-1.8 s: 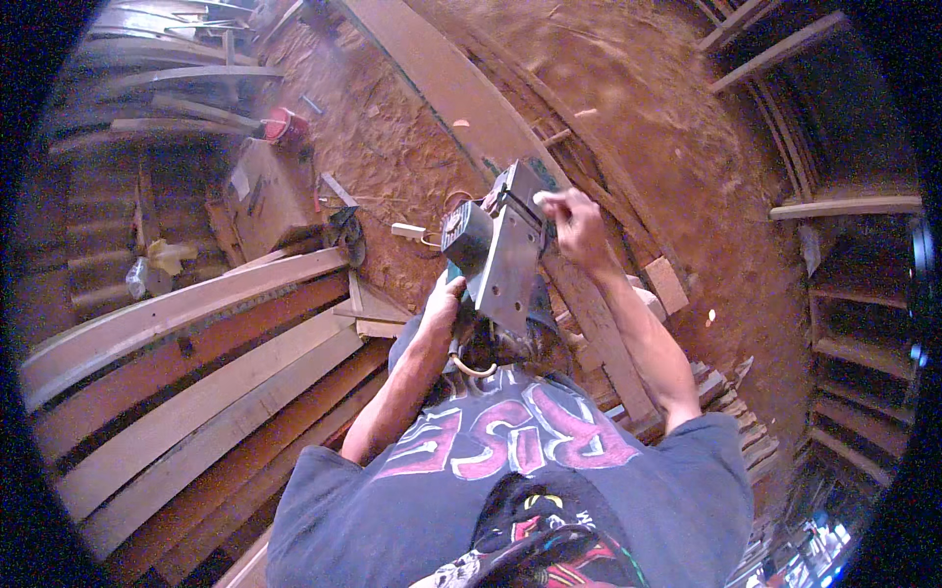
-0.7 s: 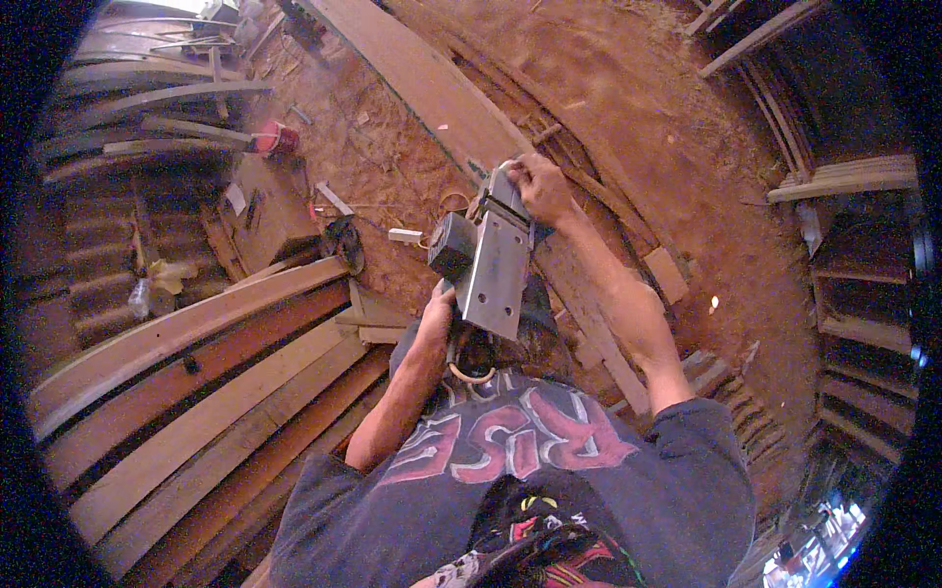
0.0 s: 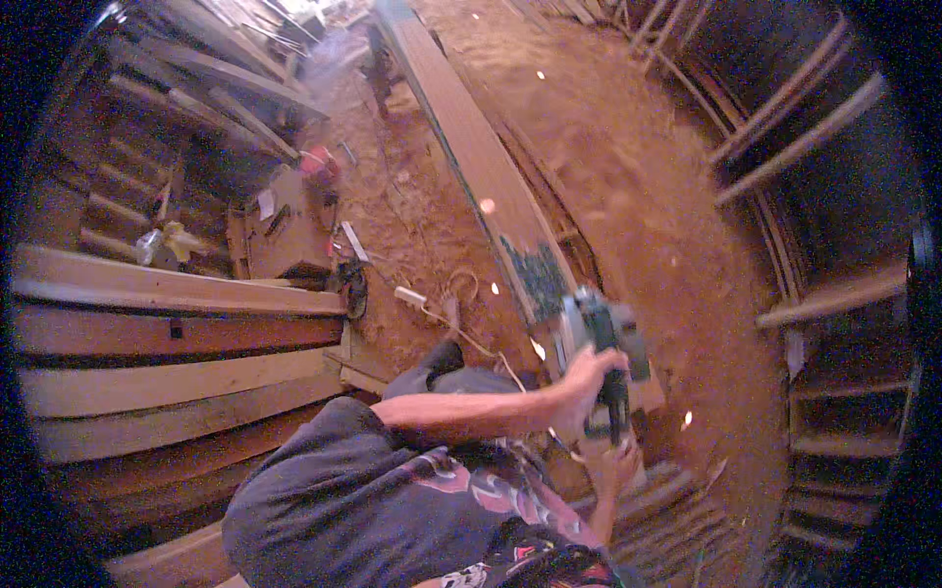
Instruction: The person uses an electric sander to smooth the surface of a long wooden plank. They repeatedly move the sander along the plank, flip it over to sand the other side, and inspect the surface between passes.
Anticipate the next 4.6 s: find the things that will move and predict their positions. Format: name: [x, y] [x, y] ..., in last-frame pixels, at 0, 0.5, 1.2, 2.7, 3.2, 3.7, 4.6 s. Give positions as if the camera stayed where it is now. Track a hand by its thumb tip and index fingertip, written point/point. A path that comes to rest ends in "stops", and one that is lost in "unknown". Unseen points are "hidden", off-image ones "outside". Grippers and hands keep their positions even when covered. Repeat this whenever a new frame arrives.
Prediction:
teal and grey electric planer (sander): [598, 360] [586, 361] [584, 364] [579, 355] [575, 361] stops
long wooden plank with teal paint: [468, 147] [468, 147] [468, 147] [427, 124] [406, 75] [421, 19] [383, 51]
left hand: [624, 357]/[619, 354] [611, 392]/[601, 378] [528, 288]/[483, 278] [473, 263]/[494, 270] [343, 173]/[404, 156] [342, 31]/[421, 14] [284, 86]/[355, 65]
right hand: [618, 443]/[631, 438] [605, 442]/[616, 437] [612, 427]/[623, 423] [600, 355]/[606, 348] [596, 361]/[603, 353] stops

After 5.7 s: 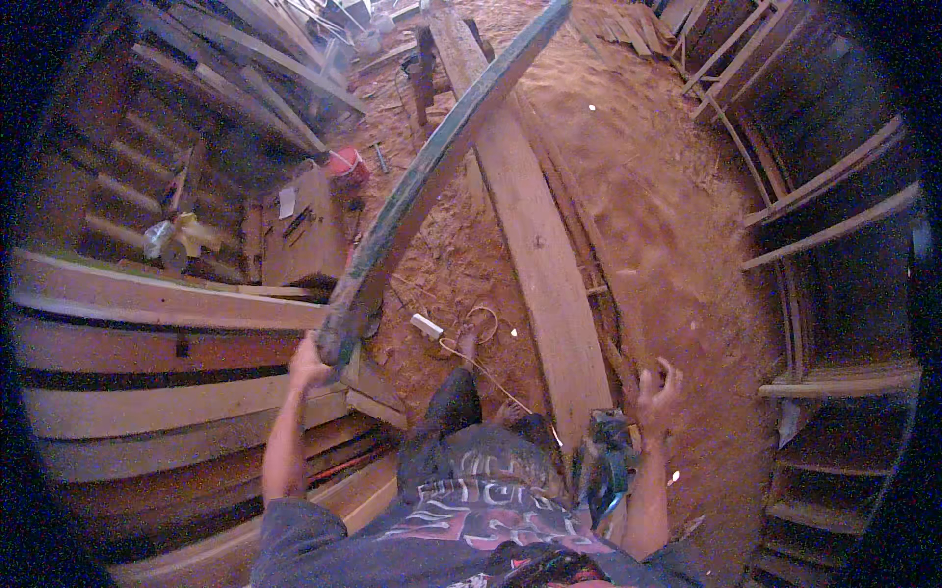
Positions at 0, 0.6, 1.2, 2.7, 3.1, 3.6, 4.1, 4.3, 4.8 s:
long wooden plank with teal paint: [434, 159] [457, 121] [506, 127] [477, 171] [477, 226] [541, 159] [544, 141] [528, 140] [520, 143]
left hand: [333, 364]/[321, 335] [363, 307]/[353, 286] [400, 414]/[390, 406] [518, 359]/[544, 354] [495, 383]/[545, 370] [476, 244]/[568, 206] [491, 237]/[599, 203] [491, 246]/[602, 206] [507, 245]/[632, 223]
right hand: [645, 372]/[662, 360] [635, 220]/[652, 203] [692, 249]/[723, 223] [572, 356]/[564, 363] [595, 406]/[579, 356] [746, 399]/[690, 309] [778, 374]/[720, 291] [770, 368]/[729, 275] [763, 343]/[717, 257]

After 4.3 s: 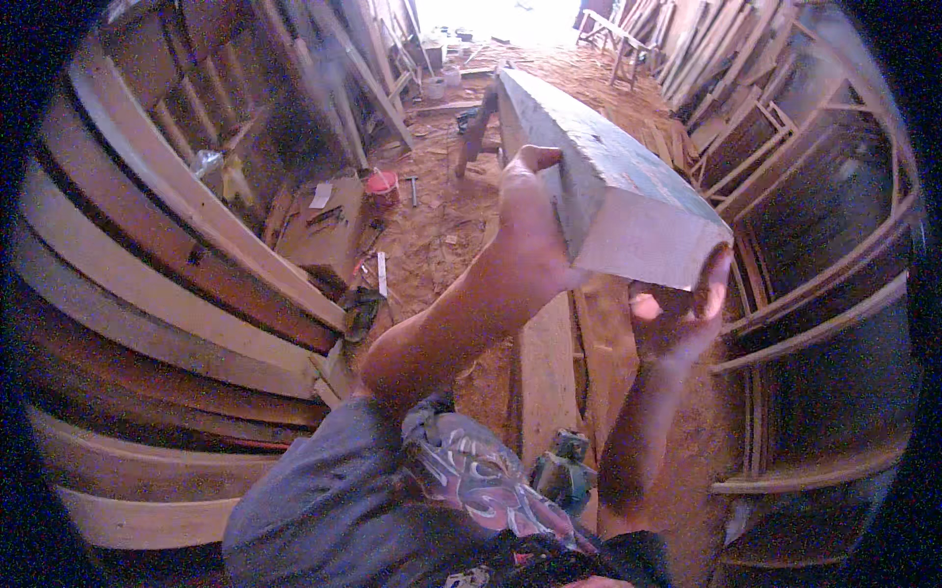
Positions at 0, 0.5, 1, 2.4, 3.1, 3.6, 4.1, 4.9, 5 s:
teal and grey electric planer (sander): [561, 473] [561, 473] [567, 479] [568, 347] [559, 281] [571, 310] [584, 328] [574, 417] [576, 420]
long wooden plank with teal paint: [574, 140] [566, 142] [547, 219] [555, 204] stops
white power cord: [460, 423] [460, 423] [460, 423] [493, 453] [501, 475] [453, 435] [461, 466] [465, 496] [467, 496]
left hand: [558, 146]/[612, 151] [569, 140]/[626, 159] [528, 331]/[547, 343] [518, 443]/[518, 442] [543, 479]/[543, 479] [441, 384]/[432, 384] [464, 385]/[455, 378] [432, 394]/[442, 386] [434, 395]/[445, 386]
right hand: [719, 258]/[687, 224] [716, 269]/[681, 230] [583, 475]/[593, 479] [595, 336]/[588, 344] [585, 273]/[593, 278] [603, 307]/[602, 311] [617, 330]/[615, 335] [605, 433]/[604, 433] [605, 439]/[603, 441]

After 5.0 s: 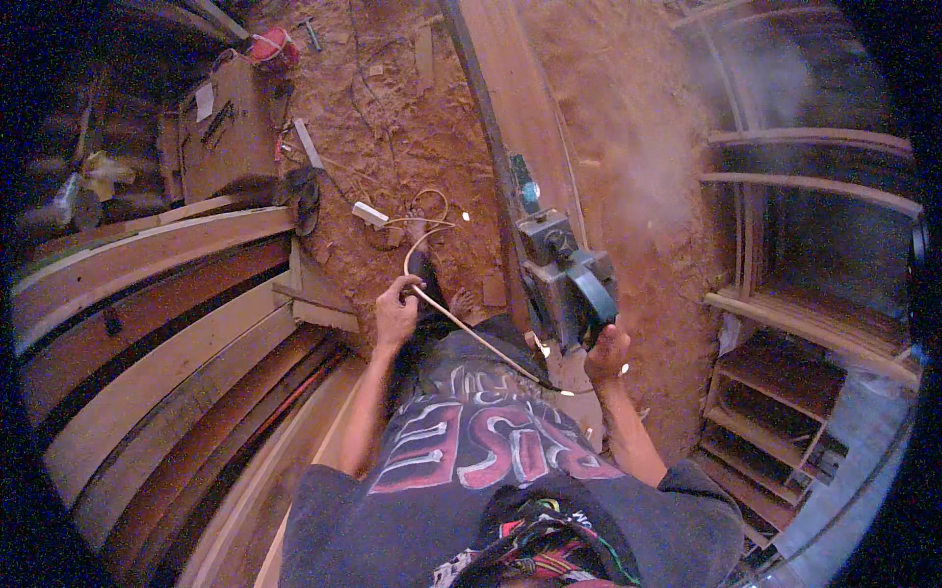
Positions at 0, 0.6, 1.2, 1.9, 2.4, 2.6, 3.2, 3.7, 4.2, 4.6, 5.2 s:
teal and grey electric planer (sander): [565, 279] [521, 43] [544, 215] [535, 29] [573, 256] [582, 306] [563, 101] outside [586, 270] [592, 232] [617, 80]
white power cord: [471, 334] [484, 250] [461, 343] [479, 209] [459, 295] [490, 341] [472, 280] [487, 183] [462, 317] [469, 315] [487, 212]
left hand: [409, 294]/[416, 280] [391, 283]/[396, 260] [404, 294]/[413, 276] [382, 264]/[389, 234] [376, 259]/[392, 238] [418, 294]/[439, 277] [375, 246]/[387, 228] [380, 249]/[396, 223] [391, 282]/[403, 264] [396, 276]/[412, 256] [358, 206]/[374, 178]
right hand: [600, 310]/[597, 307] [552, 27]/[547, 40] [587, 246]/[584, 245] [569, 20]/[570, 29] [613, 301]/[606, 284] [609, 350]/[605, 336] [610, 99]/[597, 101] outside [628, 309]/[607, 305] [644, 264]/[614, 269] [671, 82]/[650, 95]

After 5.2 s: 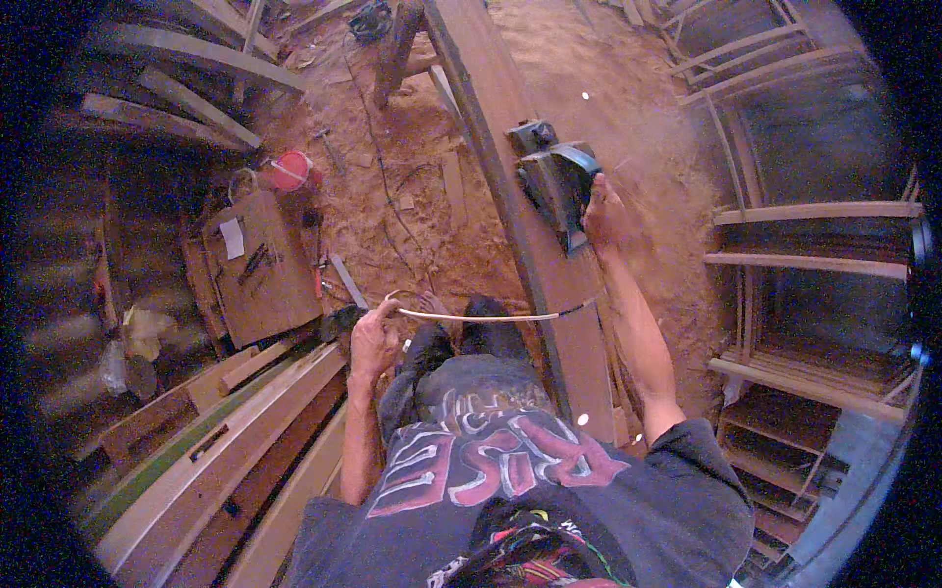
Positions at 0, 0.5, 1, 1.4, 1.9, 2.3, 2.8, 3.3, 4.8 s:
teal and grey electric planer (sander): [556, 179] [521, 126] [482, 28] [517, 134] [561, 311] [536, 173] [512, 52] [552, 259] [528, 273]
white power cord: [478, 319] [480, 296] [472, 231] [458, 311] [484, 368] [480, 341] [480, 252] [465, 365] [469, 378]
left hand: [390, 325]/[396, 303] [397, 321]/[403, 301] [400, 301]/[404, 279] [382, 316]/[387, 295] [426, 346]/[435, 330] [406, 341]/[413, 322] [420, 330]/[425, 306] [405, 340]/[413, 321] [407, 367]/[414, 347]
right hand: [598, 176]/[587, 179] [560, 106]/[552, 118] [503, 5]/[508, 20] [568, 146]/[575, 139] [597, 340]/[581, 340] [577, 166]/[566, 182] [537, 33]/[538, 45] [587, 287]/[586, 277] [570, 265]/[565, 270]

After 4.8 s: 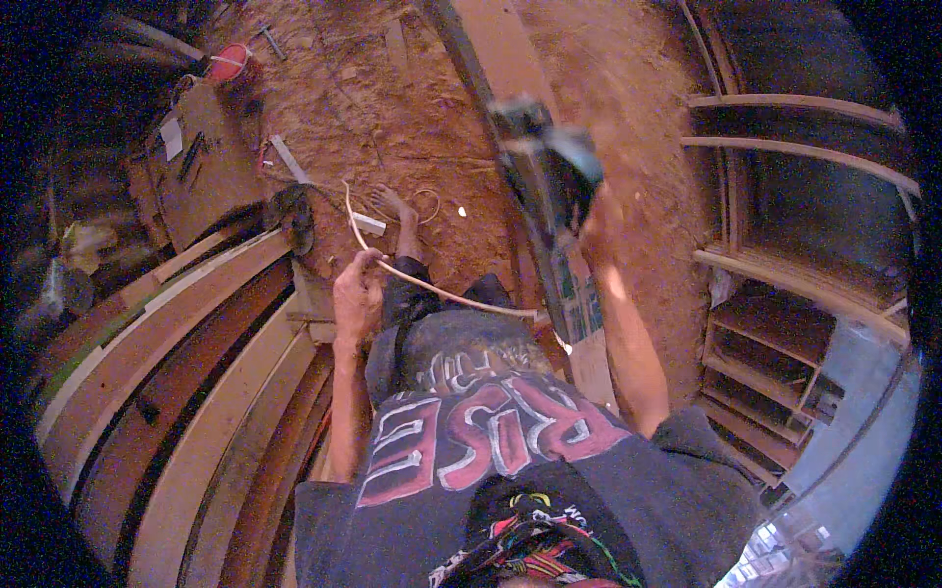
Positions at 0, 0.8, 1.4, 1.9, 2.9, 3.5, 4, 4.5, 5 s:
teal and grey electric planer (sander): [545, 169] [473, 28] [562, 219] [552, 170] [543, 75] [527, 20] outside [572, 219] outside
white power cord: [449, 295] [458, 247] [459, 301] [466, 293] [485, 263] [487, 238] [484, 218] [476, 299] [480, 200]
left hand: [369, 279]/[379, 252] [377, 272]/[376, 254] [379, 286]/[386, 265] [388, 275]/[399, 251] [391, 273]/[399, 251] [381, 262]/[390, 234] [387, 262]/[392, 237] [403, 284]/[410, 264] [393, 269]/[395, 244]
right hand: [607, 172]/[590, 175] [509, 1]/[504, 14] [601, 248]/[596, 237] [606, 190]/[587, 203] [591, 68]/[583, 72] [562, 7]/[556, 16] outside [614, 248]/[595, 244] outside/[564, 1]

